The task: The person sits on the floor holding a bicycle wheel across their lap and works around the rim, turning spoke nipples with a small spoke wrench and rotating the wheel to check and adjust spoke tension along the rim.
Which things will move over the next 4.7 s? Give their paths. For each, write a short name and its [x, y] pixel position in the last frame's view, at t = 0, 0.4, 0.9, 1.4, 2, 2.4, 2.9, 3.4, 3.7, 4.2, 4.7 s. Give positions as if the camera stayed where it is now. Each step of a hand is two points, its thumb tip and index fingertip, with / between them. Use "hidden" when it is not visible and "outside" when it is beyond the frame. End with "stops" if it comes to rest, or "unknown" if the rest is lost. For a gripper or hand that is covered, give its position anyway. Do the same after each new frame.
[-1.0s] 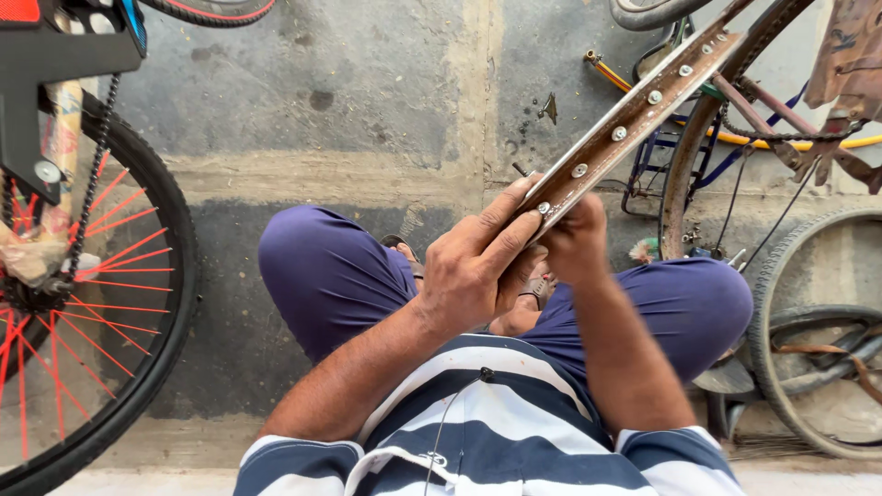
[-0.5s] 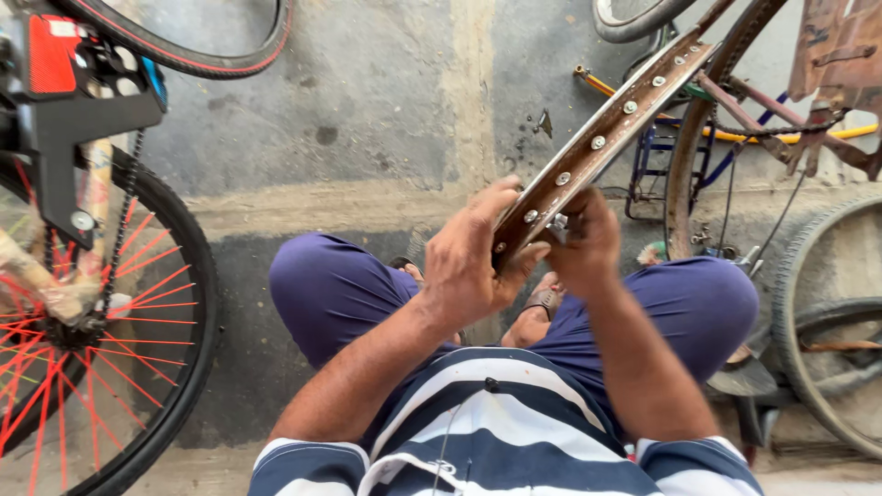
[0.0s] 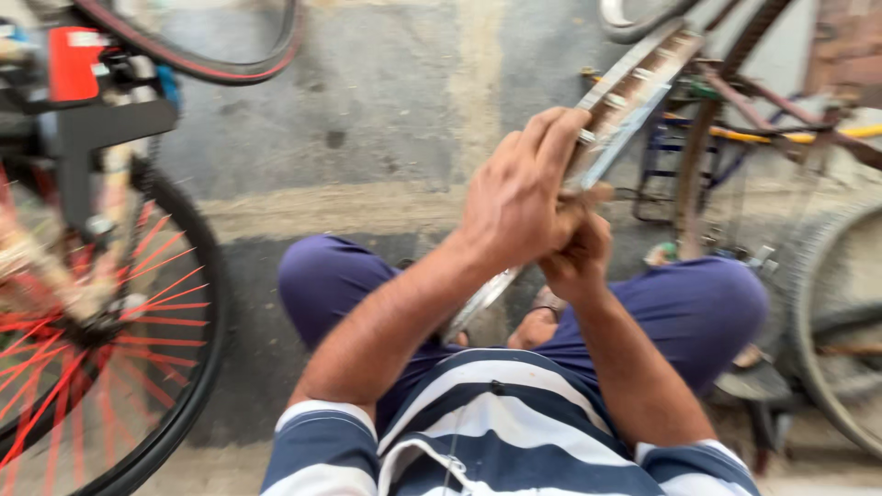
rusty bicycle wheel without tire: [590, 163] [593, 143] [578, 143] [569, 144] [587, 147] [590, 150] [586, 150] [587, 169] [582, 163] stops
left hand: [578, 192]/[569, 118] [524, 235]/[522, 198] [520, 243]/[508, 203] [517, 239]/[505, 202] [526, 247]/[514, 208] [531, 250]/[521, 212] [528, 249]/[518, 210] [535, 270]/[497, 222] [535, 267]/[498, 220] [536, 269]/[491, 219] [538, 264]/[494, 213]
right hand: [533, 236]/[542, 215] [538, 224]/[543, 205] [517, 211]/[526, 182] [521, 212]/[524, 179] [527, 220]/[525, 200] [530, 223]/[535, 191] [530, 211]/[542, 191] [536, 227]/[528, 216] [533, 227]/[541, 212] [526, 229]/[530, 203] [522, 222]/[548, 206]

